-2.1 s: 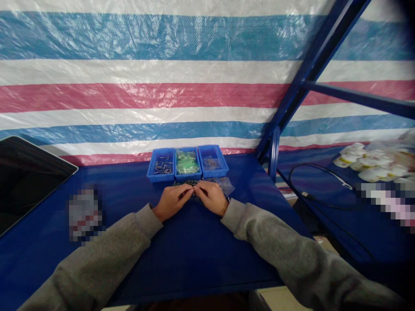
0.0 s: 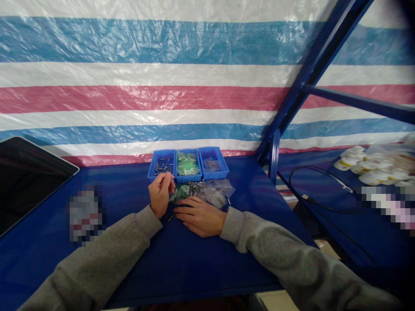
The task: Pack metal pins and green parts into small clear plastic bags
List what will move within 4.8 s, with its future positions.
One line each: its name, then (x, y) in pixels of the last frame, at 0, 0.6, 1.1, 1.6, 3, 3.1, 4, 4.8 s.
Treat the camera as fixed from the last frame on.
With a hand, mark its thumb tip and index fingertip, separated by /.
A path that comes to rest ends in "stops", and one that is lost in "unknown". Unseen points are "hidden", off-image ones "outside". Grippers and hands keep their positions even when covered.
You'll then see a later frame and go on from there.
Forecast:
small bunch of metal pins: (163, 182) (165, 183) (166, 185) (175, 189) (176, 191) (176, 191) (177, 190) (181, 193)
metal pin: (171, 217) (177, 213) (183, 205) hidden hidden hidden hidden hidden
left hand: (170, 176)/(174, 179) (174, 178)/(177, 181) (175, 178)/(178, 182) (187, 186)/(189, 185) (188, 188)/(190, 187) (188, 189)/(191, 187) (188, 187)/(189, 189) (192, 191)/(193, 191)
right hand: (185, 225)/(177, 220) (182, 218)/(184, 214) (190, 204)/(189, 205) (200, 192)/(196, 195) (201, 187)/(198, 190) (200, 188)/(198, 192) stops

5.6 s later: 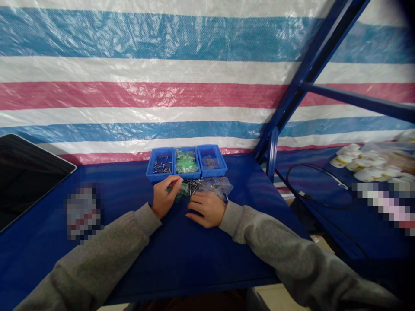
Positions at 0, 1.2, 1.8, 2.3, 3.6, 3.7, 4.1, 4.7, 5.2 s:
small bunch of metal pins: (170, 187) (173, 188) (179, 191) stops
left hand: (181, 182)/(183, 182) (184, 183)/(185, 184) (191, 191)/(191, 191) (190, 190)/(192, 189) (193, 192)/(194, 193) (193, 192)/(194, 193) (193, 192)/(193, 193) (192, 191)/(193, 188) (192, 191)/(193, 189)
right hand: (189, 217)/(191, 212) (198, 194)/(196, 196) (199, 190)/(195, 192) (199, 189)/(195, 190) (195, 195)/(194, 195) (194, 194)/(194, 195) (195, 194)/(194, 195) (197, 188)/(195, 190) (196, 188)/(196, 191)

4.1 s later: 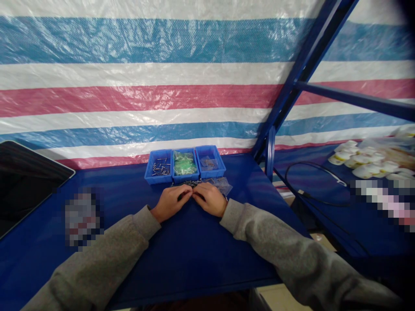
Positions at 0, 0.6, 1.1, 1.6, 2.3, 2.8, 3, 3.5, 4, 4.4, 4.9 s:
left hand: (191, 194)/(192, 195) (191, 193)/(192, 190) (190, 193)/(192, 191) (191, 194)/(192, 192) (192, 196)/(193, 195) (191, 194)/(192, 195) (191, 194)/(192, 195) (191, 192)/(193, 192) (189, 191)/(190, 189) stops
right hand: (194, 196)/(193, 197) (195, 190)/(194, 192) (195, 189)/(194, 193) (195, 191)/(195, 194) (194, 193)/(194, 197) (194, 194)/(194, 198) (194, 194)/(194, 198) (194, 195)/(193, 197) (193, 197)/(193, 197) (189, 209)/(192, 203) (195, 194)/(194, 196)

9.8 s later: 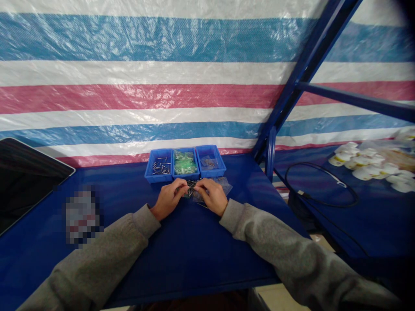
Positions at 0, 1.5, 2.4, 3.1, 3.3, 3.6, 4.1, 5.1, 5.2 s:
left hand: (188, 188)/(188, 189) (170, 172)/(170, 170) (187, 186)/(189, 185) (188, 188)/(191, 188) stops
right hand: (196, 188)/(195, 190) (198, 186)/(198, 181) (195, 191)/(201, 187) (199, 185)/(201, 188) (200, 183)/(201, 186) (201, 182)/(200, 185) (200, 183)/(199, 184) (196, 187)/(196, 190) (196, 187)/(196, 190)

